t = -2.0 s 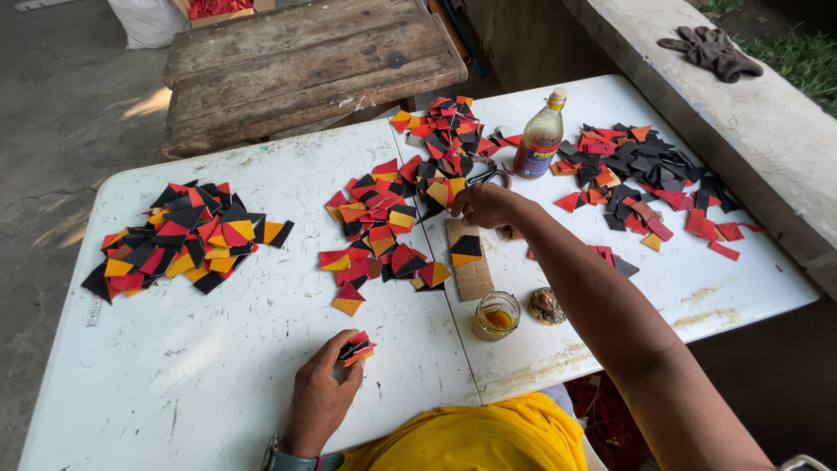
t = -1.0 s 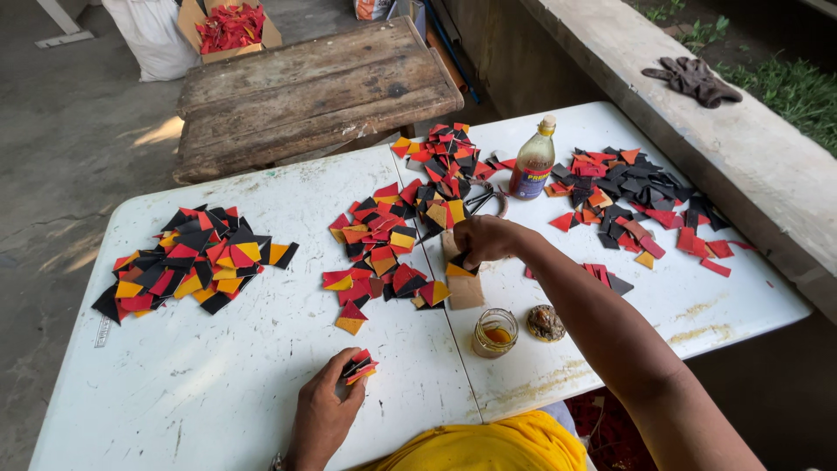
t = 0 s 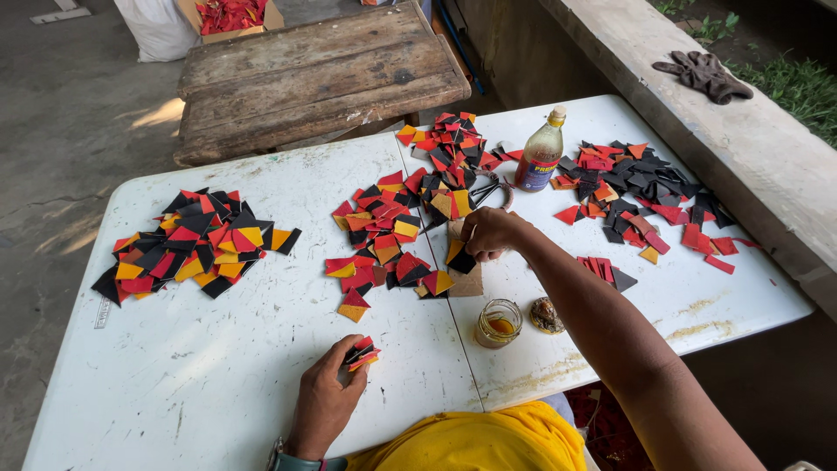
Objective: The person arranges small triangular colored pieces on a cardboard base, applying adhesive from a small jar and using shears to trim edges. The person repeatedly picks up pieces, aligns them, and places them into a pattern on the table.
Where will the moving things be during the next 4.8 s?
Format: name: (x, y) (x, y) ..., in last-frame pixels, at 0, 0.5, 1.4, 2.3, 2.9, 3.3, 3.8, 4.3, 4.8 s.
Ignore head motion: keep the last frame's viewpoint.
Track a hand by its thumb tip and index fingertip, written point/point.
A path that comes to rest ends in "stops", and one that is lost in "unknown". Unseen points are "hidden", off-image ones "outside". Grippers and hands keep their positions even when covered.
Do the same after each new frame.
kite-shaped black and yellow piece: (460, 256) (468, 253) (462, 254) (457, 246) (464, 258) (461, 256) (461, 256) (461, 257) (404, 230)
right hand: (474, 253)/(467, 245) (478, 243)/(475, 241) (463, 249)/(461, 237) (465, 249)/(461, 236) (465, 251)/(465, 238) (470, 226)/(466, 234) (463, 237)/(458, 232) (464, 265)/(458, 236) (412, 236)/(410, 238)

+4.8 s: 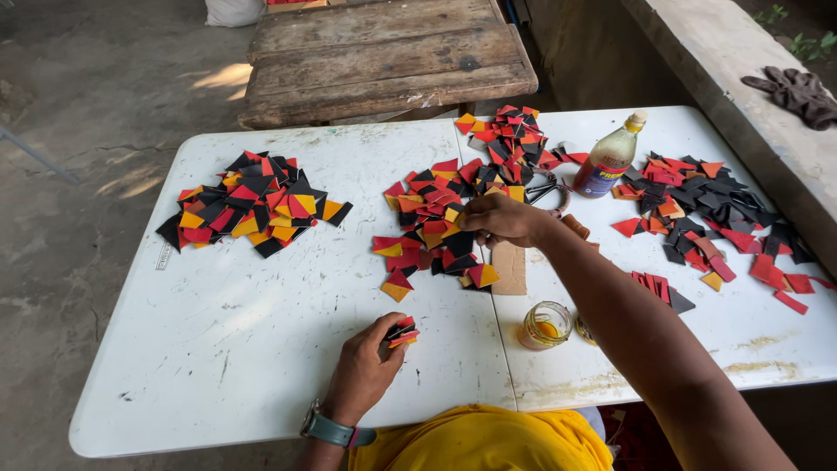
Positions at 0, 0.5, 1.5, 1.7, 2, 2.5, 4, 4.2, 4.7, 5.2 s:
stack of red, yellow and black pieces: (402, 332) (403, 330) (406, 328) (400, 334) (343, 323) (332, 319) stops
kite-shaped black and yellow piece: (458, 217) (384, 150) stops
squarish black and yellow piece: hidden hidden (431, 228) (446, 237) (468, 253) (569, 266) (431, 326) (432, 328) (430, 323) (436, 342)
small glass jar of adhesive: (545, 327) (545, 327) (545, 327) (545, 327) (545, 327) (545, 327) (632, 206) (623, 200) (622, 205) (622, 209)
glue-crusted jar lid: (585, 331) (585, 331) (585, 331) (585, 331) (585, 331) (585, 331) (649, 187) (630, 186) (628, 192) (626, 198)
left hand: (404, 346)/(401, 313) (406, 342)/(404, 312) (410, 343)/(406, 311) (402, 348)/(391, 312) (345, 334)/(332, 312) (474, 364)/(451, 295) (434, 331)/(432, 330) (436, 331)/(435, 324) (429, 326)/(429, 319) (442, 350)/(435, 330)
right hand: (464, 224)/(461, 225) (453, 186)/(451, 174) (445, 221)/(446, 221) (454, 230)/(450, 222) (477, 247)/(471, 239) (592, 268)/(582, 248) (613, 220)/(681, 159) (601, 213)/(644, 156) (574, 195)/(572, 184) (553, 195)/(553, 193)

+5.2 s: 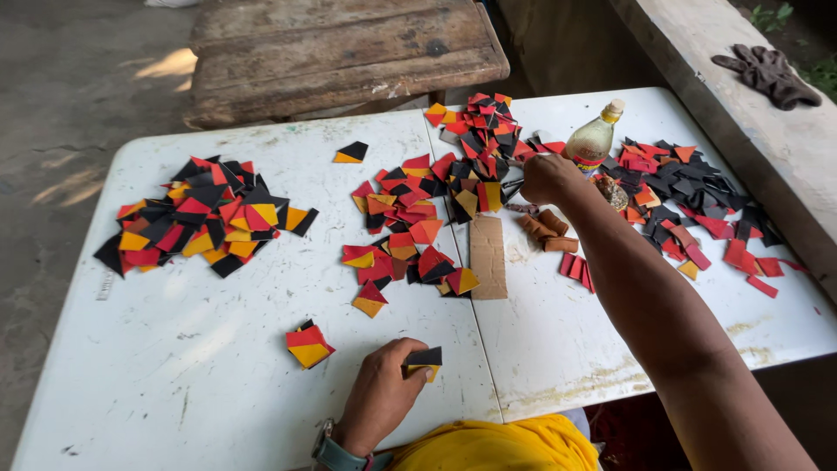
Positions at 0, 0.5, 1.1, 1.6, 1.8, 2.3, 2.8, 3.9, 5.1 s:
shears with wrapped handles: (513, 190) (513, 190) (513, 190) (513, 190) (513, 190) (513, 190) (513, 190) (513, 190) (564, 182)
brown cardboard strip: (488, 258) (488, 258) (488, 258) (488, 258) (488, 258) (523, 284) stops
brown leather finger sleeve: (534, 228) (534, 228) (492, 287) (551, 273) (551, 273) hidden hidden hidden hidden
brown leather finger sleeve: (553, 221) (538, 245) (517, 279) (495, 328) hidden hidden hidden hidden hidden
brown leather finger sleeve: (561, 245) (561, 245) (561, 245) (561, 245) (561, 245) (561, 245) (571, 231) hidden hidden
left hand: (430, 368)/(422, 347) (440, 333)/(427, 310) (491, 300)/(488, 276) (506, 345)/(512, 319) (528, 336)/(522, 289) (535, 292)/(541, 277) (573, 262)/(562, 235) (351, 276)/(341, 249) (314, 340)/(295, 324)
right hand: (537, 189)/(538, 187) (537, 218)/(536, 206) (551, 309)/(544, 262) (518, 386)/(473, 346) (533, 340)/(505, 309) (599, 281)/(561, 250) (625, 281)/(612, 253) (518, 189)/(511, 180) (585, 163)/(570, 140)

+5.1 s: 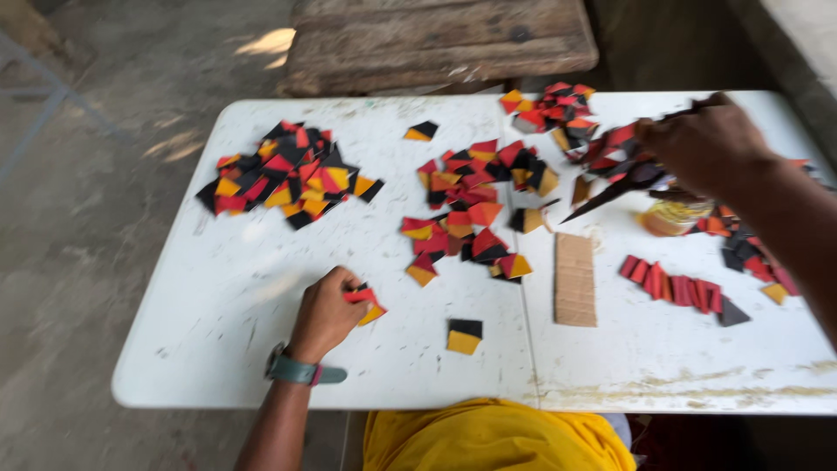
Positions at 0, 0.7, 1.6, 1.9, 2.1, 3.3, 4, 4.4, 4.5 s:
squarish black and yellow piece: (464, 336) (464, 336) (475, 263) (487, 256) (509, 260) (553, 242) (530, 263) (422, 322) (421, 323)
shears with wrapped handles: (637, 177) (643, 279) (658, 299) (605, 303) (583, 306) (560, 304) (578, 304) (601, 298) (598, 301)
left hand: (369, 303)/(354, 287) (403, 300)/(381, 275) (480, 277)/(472, 236) (489, 269)/(486, 232) (508, 270)/(511, 248) (562, 252)/(562, 229) (531, 270)/(537, 251) (429, 320)/(420, 293) (457, 296)/(451, 275)
right hand: (664, 158)/(650, 132) (620, 309)/(619, 262) (614, 322)/(618, 305) (587, 329)/(578, 330) (542, 326)/(548, 334) (540, 316)/(541, 323) (553, 304)/(555, 318) (568, 302)/(576, 311) (570, 302)/(575, 310)

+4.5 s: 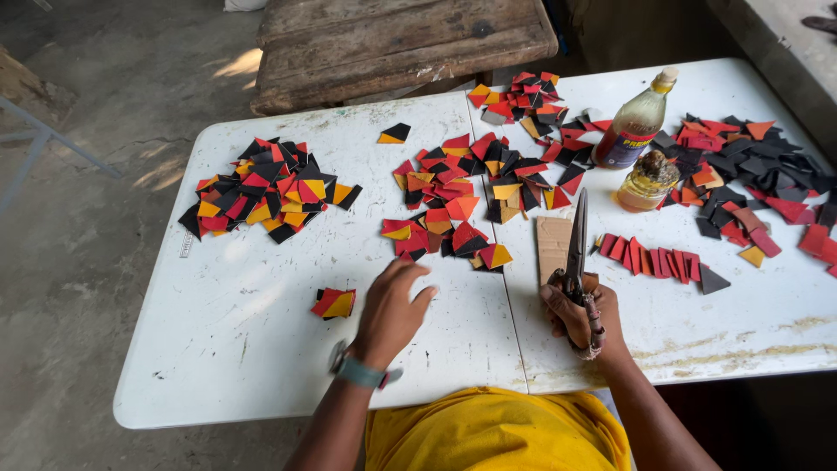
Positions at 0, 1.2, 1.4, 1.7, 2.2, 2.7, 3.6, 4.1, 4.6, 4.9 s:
red and black piece: hidden (463, 213) (459, 213) (461, 230) (460, 253) (464, 253) (464, 251) (409, 221) (389, 229) (393, 131)
left hand: (433, 290)/(425, 270) (460, 229)/(456, 207) (448, 222)/(441, 186) (449, 236)/(437, 191) (451, 249)/(462, 235) (449, 258)/(462, 230) (458, 263)/(461, 231) (401, 216)/(398, 204) (379, 216)/(377, 212) (386, 148)/(373, 146)

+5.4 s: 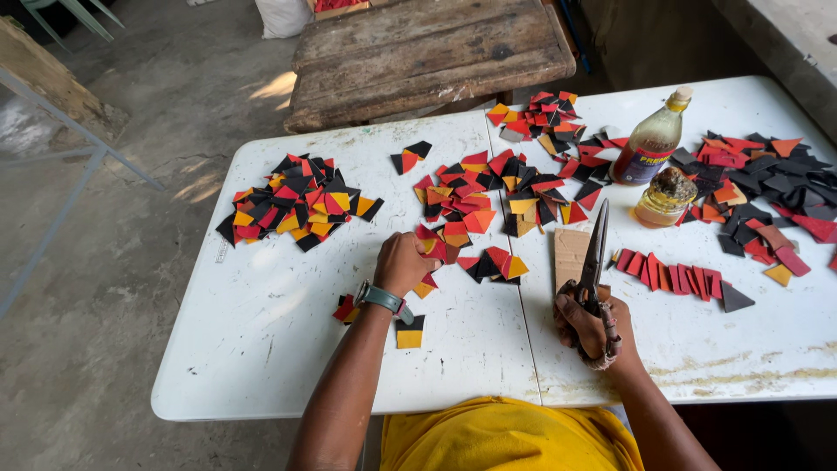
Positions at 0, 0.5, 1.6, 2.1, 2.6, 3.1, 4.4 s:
shears with wrapped handles: (587, 293) (584, 294) (586, 294) (593, 292) (616, 279) (636, 273) (651, 285)
red and black piece: hidden hidden (437, 263) (445, 283) (444, 300) (457, 285) (569, 277)
left hand: (438, 265)/(418, 252) (436, 260)/(420, 226) (432, 252)/(430, 241) (447, 272)/(450, 262) (446, 294)/(466, 278) (460, 277)/(458, 269) (570, 271)/(559, 263)
right hand: (558, 296)/(561, 310) (555, 296)/(560, 314) (557, 295)/(561, 312) (562, 295)/(563, 314) (588, 286)/(584, 306) (618, 285)/(609, 300) (639, 298)/(623, 303)

